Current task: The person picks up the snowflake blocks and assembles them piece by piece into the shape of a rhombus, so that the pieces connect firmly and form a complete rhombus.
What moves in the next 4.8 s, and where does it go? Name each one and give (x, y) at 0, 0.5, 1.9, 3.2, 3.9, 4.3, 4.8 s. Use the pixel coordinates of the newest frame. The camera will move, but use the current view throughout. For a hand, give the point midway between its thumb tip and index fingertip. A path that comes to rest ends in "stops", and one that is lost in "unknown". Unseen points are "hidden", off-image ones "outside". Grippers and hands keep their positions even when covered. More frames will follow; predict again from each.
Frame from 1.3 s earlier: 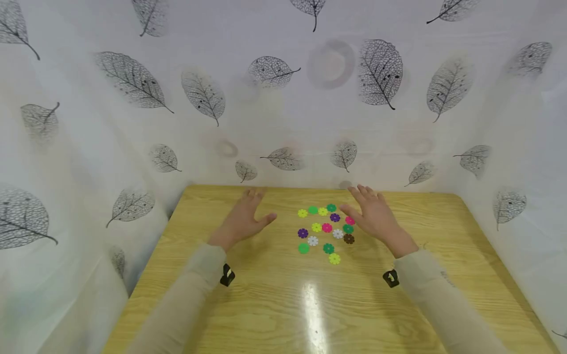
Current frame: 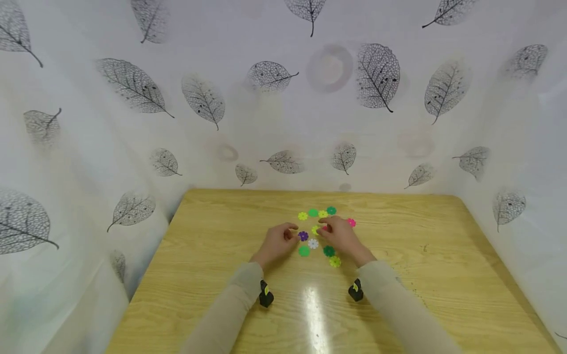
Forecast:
purple snowflake block: (303, 236) (304, 236) (301, 231) (307, 225) (305, 222) stops
yellow snowflake block: (315, 230) (315, 230) (315, 230) (315, 226) (313, 223) stops

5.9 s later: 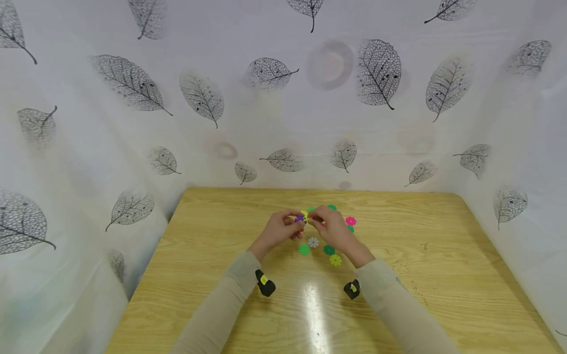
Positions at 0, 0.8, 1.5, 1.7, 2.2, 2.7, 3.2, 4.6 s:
pink snowflake block: hidden (325, 228) (325, 228) (325, 227) (325, 226) (327, 227) (324, 221) (314, 215)
right hand: (308, 221) (320, 219) (328, 228) (327, 229) (325, 227) (327, 228) (325, 221) (313, 211)

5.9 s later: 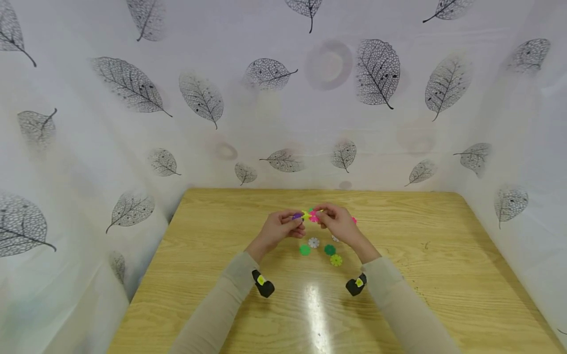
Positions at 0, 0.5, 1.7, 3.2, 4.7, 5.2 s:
purple snowflake block: (297, 216) (294, 219) (286, 218) stops
white snowflake block: (335, 238) (335, 238) (335, 238) (337, 236) (324, 217) (316, 216)
right hand: (314, 212) (312, 214) (334, 224) (338, 236) (325, 218) (319, 216)

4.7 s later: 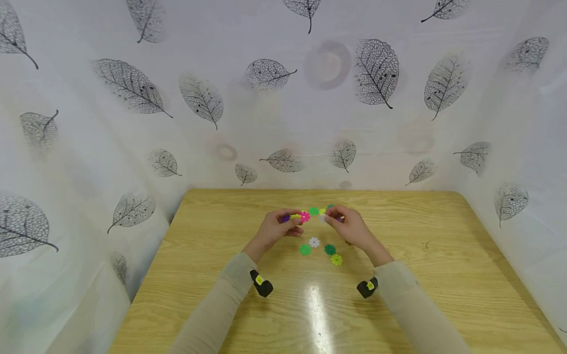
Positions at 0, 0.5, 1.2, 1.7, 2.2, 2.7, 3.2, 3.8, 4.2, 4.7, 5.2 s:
purple snowflake block: (285, 218) (286, 217) (287, 218) (288, 219) (288, 220) (288, 220) (288, 220) (289, 220) (288, 218) (289, 226) (290, 234)
yellow snowflake block: (295, 217) (296, 217) (297, 217) (298, 218) (299, 219) (299, 219) (299, 218) (300, 218) (299, 216) (301, 217) (301, 232)
white snowflake block: (324, 216) (316, 216) (316, 215) (316, 215) (316, 216) (316, 217) (316, 216) (316, 216) (315, 213) (316, 215) (313, 220)
right hand: (325, 218) (319, 216) (317, 214) (317, 215) (318, 215) (317, 216) (317, 216) (315, 215) (315, 212) (318, 211) (313, 214)

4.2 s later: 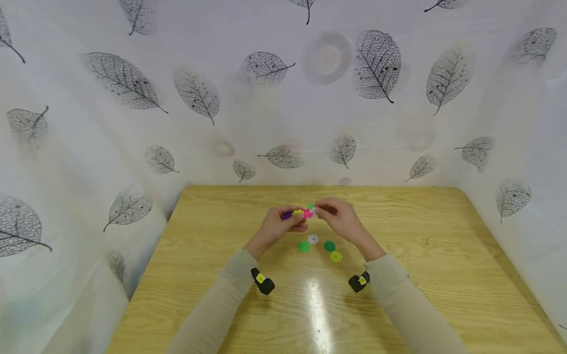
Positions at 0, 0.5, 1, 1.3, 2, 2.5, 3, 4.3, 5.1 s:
purple snowflake block: (287, 215) (288, 224) (289, 232) (290, 237) (286, 235) (286, 234) (284, 236) stops
yellow snowflake block: (298, 213) (300, 215) (300, 229) (299, 231) (294, 228) (293, 227) (292, 229) stops
pink snowflake block: (307, 213) (308, 215) (307, 221) (305, 224) (298, 220) (298, 219) (297, 221) stops
white snowflake block: (315, 210) (316, 213) (312, 218) (310, 219) (303, 214) stops
white snowflake block: (313, 239) (313, 239) (313, 239) (313, 239) (313, 239) (313, 239) (311, 238) (314, 228) (310, 217)
right hand: (314, 209) (317, 208) (312, 211) (311, 212) (316, 224) (315, 237) (312, 240) (315, 228) (314, 217)

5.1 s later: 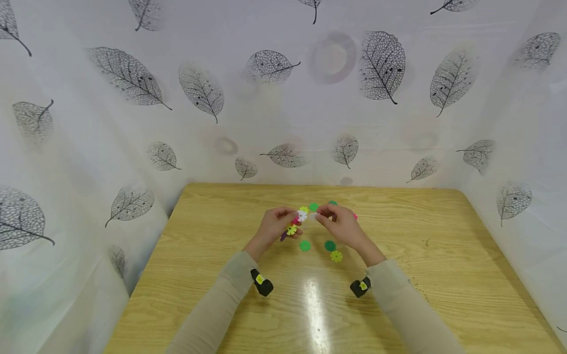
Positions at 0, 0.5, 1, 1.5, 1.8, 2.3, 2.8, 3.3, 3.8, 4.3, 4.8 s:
white snowflake block: (313, 216) (311, 215) (311, 214) (310, 214) (309, 215) (308, 216) (308, 215) (304, 212) stops
right hand: (316, 217) (315, 214) (313, 214) (311, 215) (311, 215) (310, 217) (312, 216) (326, 219) (329, 235) (328, 243) (327, 246)

